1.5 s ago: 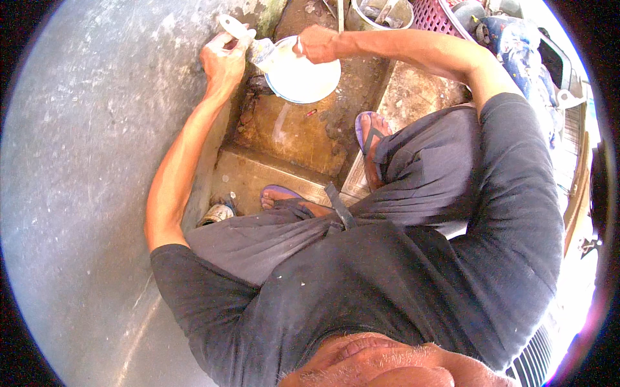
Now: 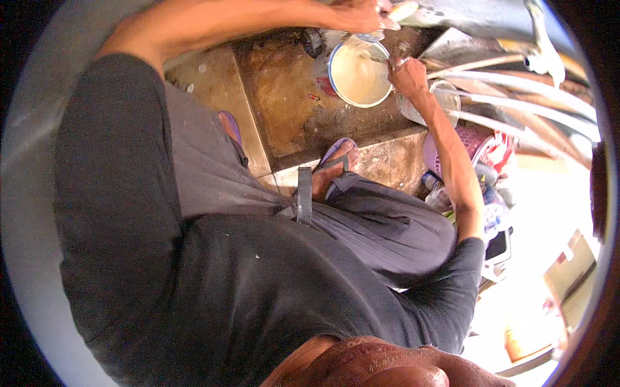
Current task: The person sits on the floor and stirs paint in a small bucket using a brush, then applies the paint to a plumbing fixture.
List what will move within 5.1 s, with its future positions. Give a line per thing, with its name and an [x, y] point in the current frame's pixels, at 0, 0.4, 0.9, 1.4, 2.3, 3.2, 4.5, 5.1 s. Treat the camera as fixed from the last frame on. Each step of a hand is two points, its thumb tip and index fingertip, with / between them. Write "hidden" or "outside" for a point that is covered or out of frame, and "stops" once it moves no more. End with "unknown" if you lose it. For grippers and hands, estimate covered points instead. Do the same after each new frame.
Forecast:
thin stirring stick: [378, 59] [357, 80] [362, 85] [369, 87] [375, 83] [379, 69] [355, 61] [369, 61]
left hand: [397, 29]/[388, 20] [399, 29]/[391, 18] [398, 30]/[390, 17] [393, 25]/[381, 8] stops
right hand: [389, 69]/[390, 67] [369, 79]/[372, 75] [375, 82]/[377, 81] [377, 84]/[381, 83] [383, 82]/[385, 82] [385, 74]/[386, 72] [374, 67]/[374, 65] [383, 72]/[383, 71]

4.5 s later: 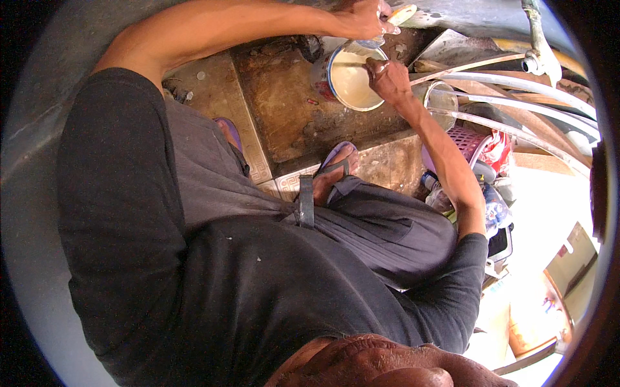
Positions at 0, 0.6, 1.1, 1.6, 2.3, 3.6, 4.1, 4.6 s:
thin stirring stick: [354, 65] [368, 65] [371, 71] [375, 72] [354, 88] [377, 79] stops
right hand: [372, 72]/[372, 69] [382, 76]/[381, 75] [380, 77]/[380, 76] [382, 78]/[382, 79] [369, 88]/[371, 85] [381, 85]/[380, 82] stops

